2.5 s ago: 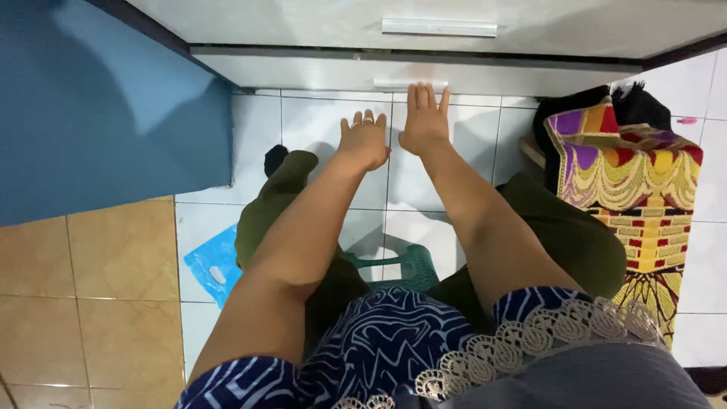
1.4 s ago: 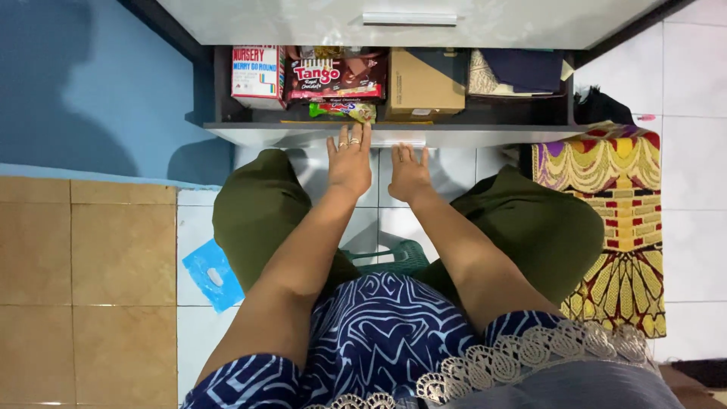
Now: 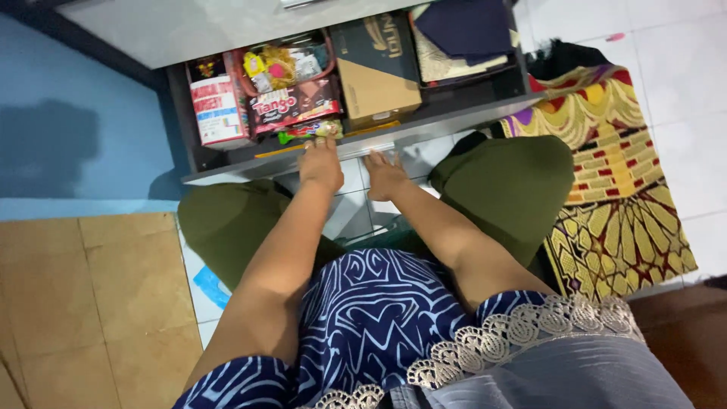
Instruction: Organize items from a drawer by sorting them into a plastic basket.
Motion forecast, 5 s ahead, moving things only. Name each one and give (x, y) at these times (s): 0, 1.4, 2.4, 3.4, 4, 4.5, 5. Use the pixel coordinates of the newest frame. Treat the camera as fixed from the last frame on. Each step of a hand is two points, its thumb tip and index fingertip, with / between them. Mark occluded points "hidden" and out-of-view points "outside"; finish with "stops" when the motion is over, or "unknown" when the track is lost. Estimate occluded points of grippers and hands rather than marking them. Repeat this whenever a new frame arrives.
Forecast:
grey drawer with snacks and boxes: (361, 134) (371, 137) (356, 174) (334, 192) stops
gold patterned prayer mat: (608, 176) (612, 173) (597, 145) (599, 173) stops
folded navy and beige bags: (463, 34) (463, 34) (463, 34) (463, 34) (463, 34) (463, 34) (429, 70)
left hand: (336, 171)/(329, 138) (420, 136)/(417, 128) (350, 196)/(337, 176) (322, 214)/(308, 197) (325, 218)/(311, 202) (334, 205)/(318, 184) (383, 195)/(372, 172)
right hand: (371, 192)/(365, 158) (517, 160)/(550, 128) (529, 144)/(529, 126) (368, 200)/(353, 180) (368, 206)/(356, 183) (404, 134)/(406, 109) (447, 88)/(477, 67)

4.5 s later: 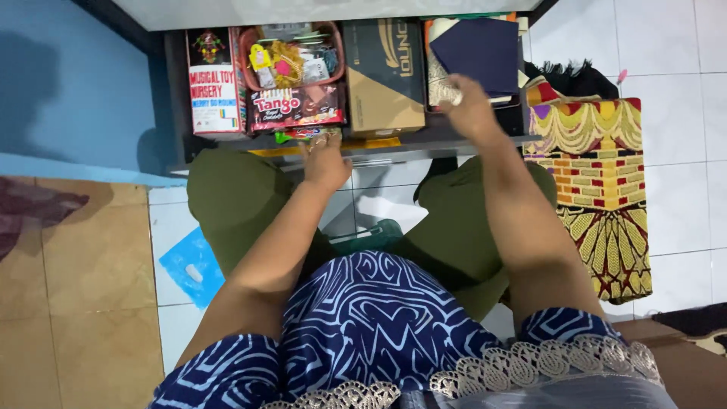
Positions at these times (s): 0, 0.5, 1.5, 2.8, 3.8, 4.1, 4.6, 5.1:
folded navy and beige bags: (475, 59) (470, 60) (582, 62) (571, 130) (564, 116) (614, 136) (695, 222) (637, 183)
left hand: (349, 162)/(338, 137) (399, 166)/(393, 140) (391, 166)/(388, 142) (389, 168)/(391, 140) (414, 165)/(413, 139) (424, 153)/(427, 124) (537, 150)/(543, 119) (517, 142)/(514, 121)
right hand: (440, 106)/(448, 82) (488, 76)/(521, 66) (614, 85)/(608, 66) (573, 150)/(577, 154) (566, 134)/(569, 144) (615, 165)/(631, 156) (703, 244)/(725, 240) (621, 204)/(632, 204)

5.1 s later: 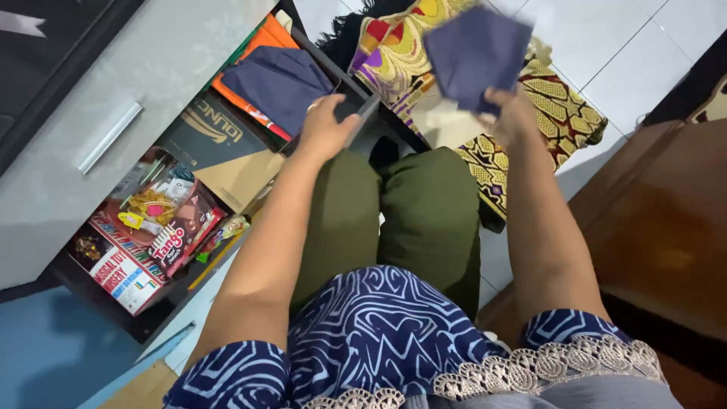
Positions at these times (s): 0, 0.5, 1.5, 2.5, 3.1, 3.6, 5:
folded navy and beige bags: (477, 62) (431, 123) stops
folded navy and orange bags: (273, 82) (273, 82) (276, 76) (473, 97) (460, 90) (420, 87) (420, 87)
folded cream and green bags: hidden hidden hidden (273, 80) (282, 77) (311, 66) (492, 71)
left hand: (356, 114)/(343, 97) (293, 124)/(276, 117) (277, 96)/(274, 105) (278, 99)/(259, 110) (280, 94)/(280, 99) (299, 100)/(302, 97) (299, 104)/(284, 98)
right hand: (484, 88)/(499, 75) (382, 51)/(385, 24) (307, 66)/(321, 61) (510, 87)/(537, 72) (441, 53)/(455, 35) (373, 35)/(363, 58) (492, 72)/(526, 50)

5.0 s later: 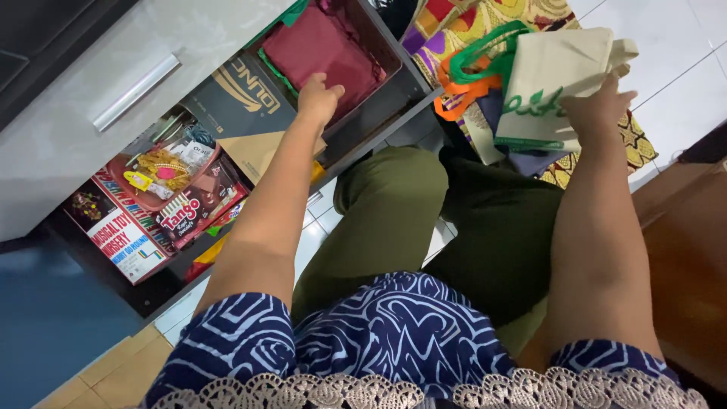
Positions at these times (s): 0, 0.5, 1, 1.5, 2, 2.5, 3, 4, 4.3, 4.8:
grey drawer with folded cloths: (136, 92) (136, 92) (136, 92) (136, 92) (136, 92) (177, 131) (208, 159) (154, 103) (141, 97) (137, 83)
green tote bag with white lettering: (294, 13) (294, 13) (294, 13) (314, 5) (302, 26) (322, 68) (346, 90) (379, 93) (453, 47) (538, 61)
left hand: (343, 87)/(324, 75) (249, 48)/(253, 46) (292, 23)/(297, 22) (313, 31)/(314, 31) (346, 80)/(344, 83) (380, 135)/(377, 126) (266, 118)/(268, 119) (205, 58)/(210, 53) (187, 43)/(200, 41) (300, 76)/(302, 72)
right hand: (565, 96)/(607, 78) (530, 71)/(564, 43) (522, 65)/(548, 44) (514, 65)/(539, 39) (410, 68)/(417, 45) (355, 98)/(363, 80) (409, 103)/(411, 89) (497, 133)/(508, 132) (570, 83)/(576, 73) (708, 129)/(707, 140)

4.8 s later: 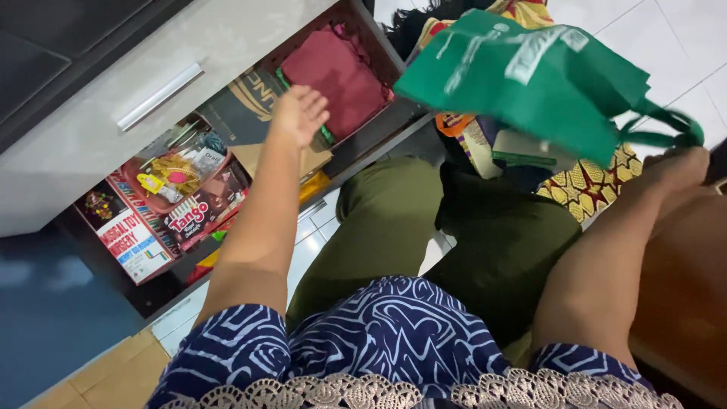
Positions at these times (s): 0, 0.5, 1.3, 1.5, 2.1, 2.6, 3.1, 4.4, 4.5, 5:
green tote bag with white lettering: (528, 82) (553, 83) (553, 83) (553, 83) (553, 83) (553, 83) (553, 83) (526, 83) (532, 77) (482, 37)
folded maroon bags: (337, 77) (337, 77) (331, 65) (332, 61) (335, 55) (352, 59) (463, 75) (627, 135) (634, 136) (616, 150)
left hand: (307, 88)/(309, 85) (352, 114)/(340, 99) (348, 92)/(327, 99) (346, 86)/(327, 107) (339, 82)/(332, 90) (341, 101)/(334, 93) (424, 103)/(421, 79) (495, 93)/(489, 98) (507, 81)/(494, 92) outside
right hand: (689, 147)/(688, 157) (646, 108)/(710, 96) (470, 86)/(482, 53) (466, 84)/(476, 53) (454, 81)/(462, 54) (451, 59)/(451, 57) (487, 86)/(491, 64) (622, 155)/(628, 154) (632, 156)/(637, 156) (614, 174)/(617, 175)

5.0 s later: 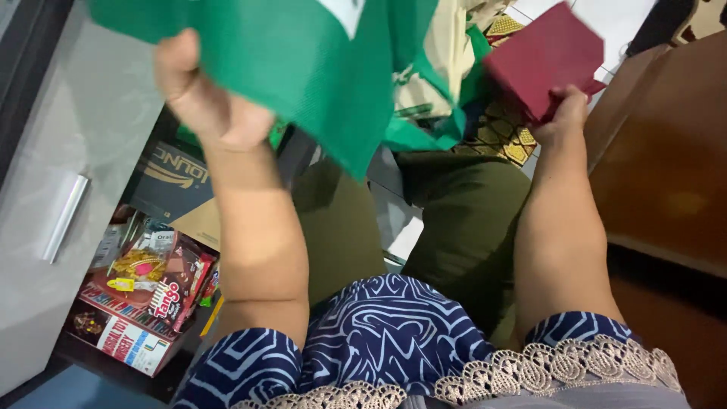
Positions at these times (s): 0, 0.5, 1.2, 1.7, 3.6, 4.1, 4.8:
green tote bag with white lettering: (301, 51) (202, 81) (328, 48) (271, 67) (384, 72) (377, 205) (366, 153)
folded maroon bags: (545, 62) (530, 98) (506, 133) (506, 133) (506, 133) (506, 133) hidden
left hand: (186, 39)/outside (75, 72)/(92, 22) (150, 50)/(200, 1) (149, 179)/(122, 115) unknown
right hand: (553, 88)/(556, 88) (547, 100)/(568, 117) outside (451, 26)/outside (572, 76)/(623, 11) (478, 240)/(478, 203) (474, 231)/(481, 216)

